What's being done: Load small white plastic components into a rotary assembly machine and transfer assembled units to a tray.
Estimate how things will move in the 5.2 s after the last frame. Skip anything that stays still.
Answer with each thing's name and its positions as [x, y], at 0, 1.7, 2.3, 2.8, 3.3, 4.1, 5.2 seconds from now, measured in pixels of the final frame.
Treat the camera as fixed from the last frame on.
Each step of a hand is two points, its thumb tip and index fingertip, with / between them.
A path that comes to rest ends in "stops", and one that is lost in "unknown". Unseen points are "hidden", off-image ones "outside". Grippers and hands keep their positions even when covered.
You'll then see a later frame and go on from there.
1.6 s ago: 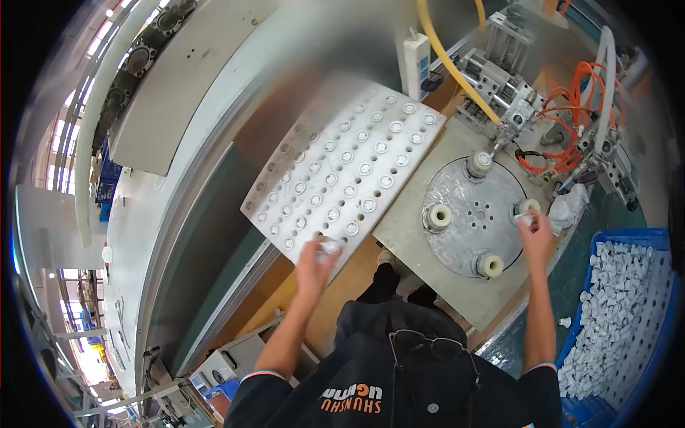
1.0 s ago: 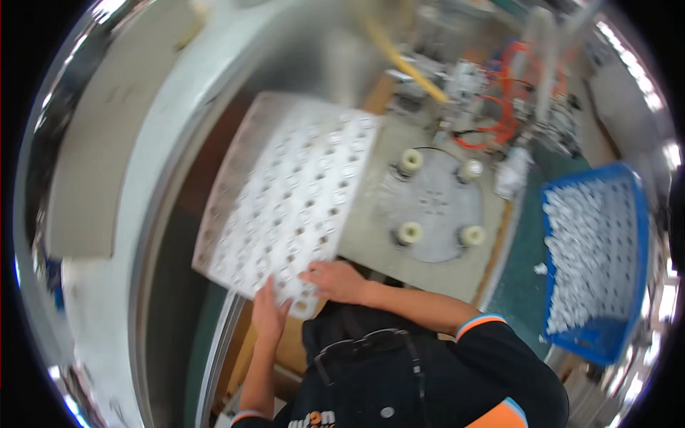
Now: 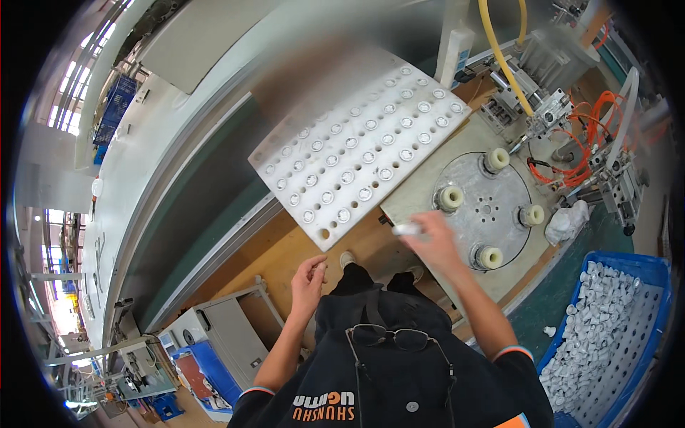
small white plastic lamp cup: [406, 229] [321, 234] stops
left hand: [322, 265]/[323, 258] [84, 326]/[78, 323] unknown
right hand: [406, 238]/[412, 220] outside unknown

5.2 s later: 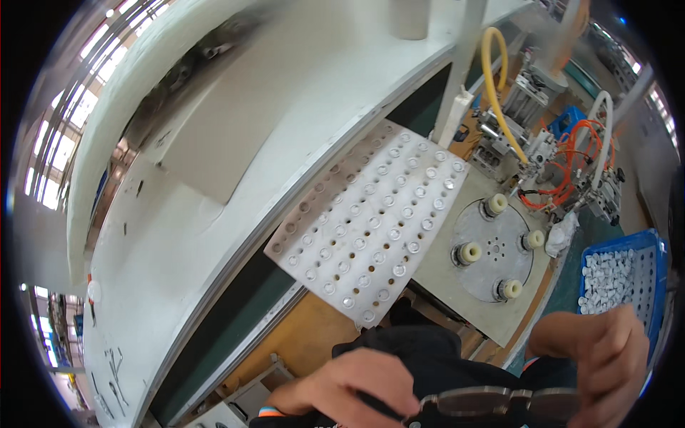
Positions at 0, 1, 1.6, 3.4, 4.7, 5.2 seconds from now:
white perforated tray filled with parts: [367, 221] [367, 221] [367, 221] [367, 221] [352, 257] [372, 281]
left hand: outside [337, 348]/[333, 301] [331, 354]/[321, 307] unknown
right hand: [595, 402]/[596, 404] [483, 298]/[469, 288] [491, 312]/[477, 305] unknown

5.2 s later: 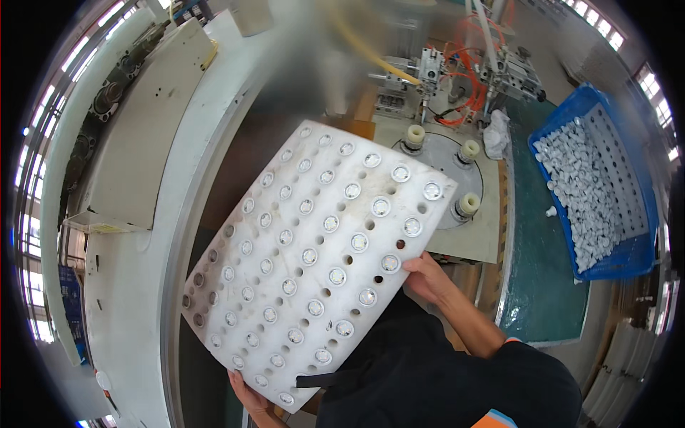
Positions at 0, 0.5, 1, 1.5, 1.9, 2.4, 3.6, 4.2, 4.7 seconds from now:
white perforated tray filled with parts: [308, 257] [353, 250] [354, 255] [345, 272] [341, 281] [345, 264] [334, 254] [329, 254] [326, 266]
left hand: [238, 370]/[233, 351] [214, 361]/[228, 334] unknown
right hand: [404, 264]/[392, 240] [464, 288]/[453, 253] [471, 287]/[457, 254] [464, 281]/[446, 255] [463, 284]/[448, 259] [453, 294]/[440, 264] [421, 312]/[416, 275] stops

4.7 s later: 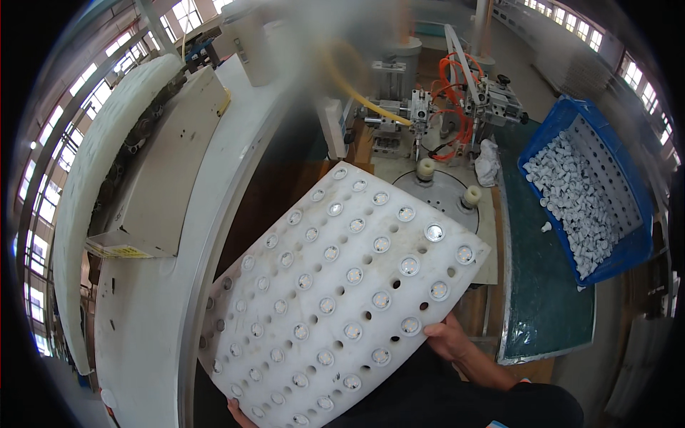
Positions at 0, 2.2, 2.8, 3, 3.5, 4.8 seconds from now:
white perforated tray filled with parts: [335, 294] [345, 271] [330, 277] [326, 280] [329, 289] [274, 187]
right hand: [424, 330]/[419, 297] [433, 337]/[422, 306] [441, 336]/[429, 303] [444, 334]/[433, 303] [463, 323]/[452, 292] [330, 224]/[327, 223]

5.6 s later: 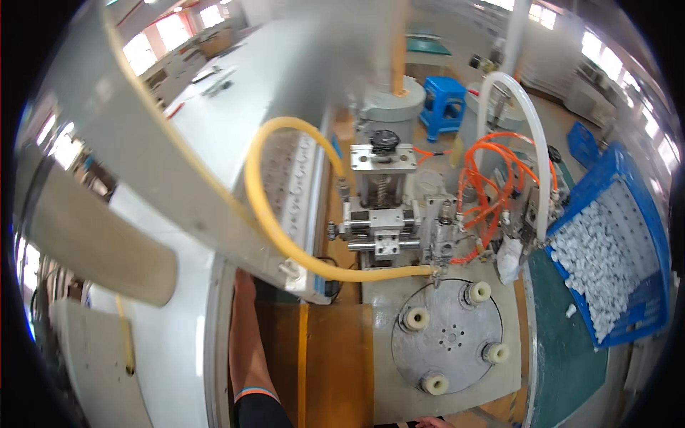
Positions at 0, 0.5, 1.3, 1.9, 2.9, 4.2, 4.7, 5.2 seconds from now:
white perforated tray filled with parts: [287, 193] [263, 186] stops
left hand: [245, 273]/[241, 267] [273, 306]/[267, 295] unknown
right hand: outside/[416, 421] outside/[444, 420] unknown

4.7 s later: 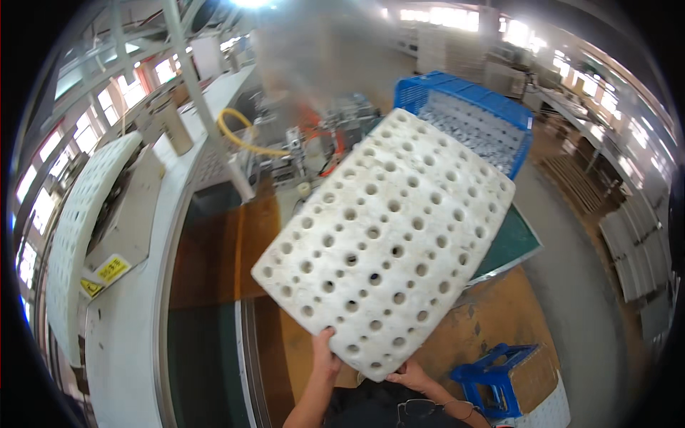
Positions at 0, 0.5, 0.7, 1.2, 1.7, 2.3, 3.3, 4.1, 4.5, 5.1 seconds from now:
empty white perforated tray: [387, 238] [248, 297] [235, 287] [230, 243] [231, 218] [242, 217] [233, 239] [247, 208] [250, 221] [242, 235]
small white plastic lamp cup: hidden hidden hidden hidden hidden hidden [448, 216] [357, 227] [355, 237] [355, 237]
left hand: [331, 332]/[329, 315] [285, 387]/[260, 378] [267, 364]/[248, 359] [255, 295]/[243, 288] [275, 272]/[265, 267] [282, 273]/[275, 271] [259, 259]/[238, 248] [267, 264]/[244, 248] [273, 270]/[248, 250] [276, 258]/[253, 238]
right hand: [386, 374]/[387, 353] [399, 331]/[395, 323] [397, 311]/[394, 305] [426, 256]/[429, 249] [460, 169]/[470, 163] [446, 179]/[453, 169] [443, 216]/[451, 208] [351, 226]/[354, 218] [363, 240]/[370, 237] [350, 221]/[347, 212]

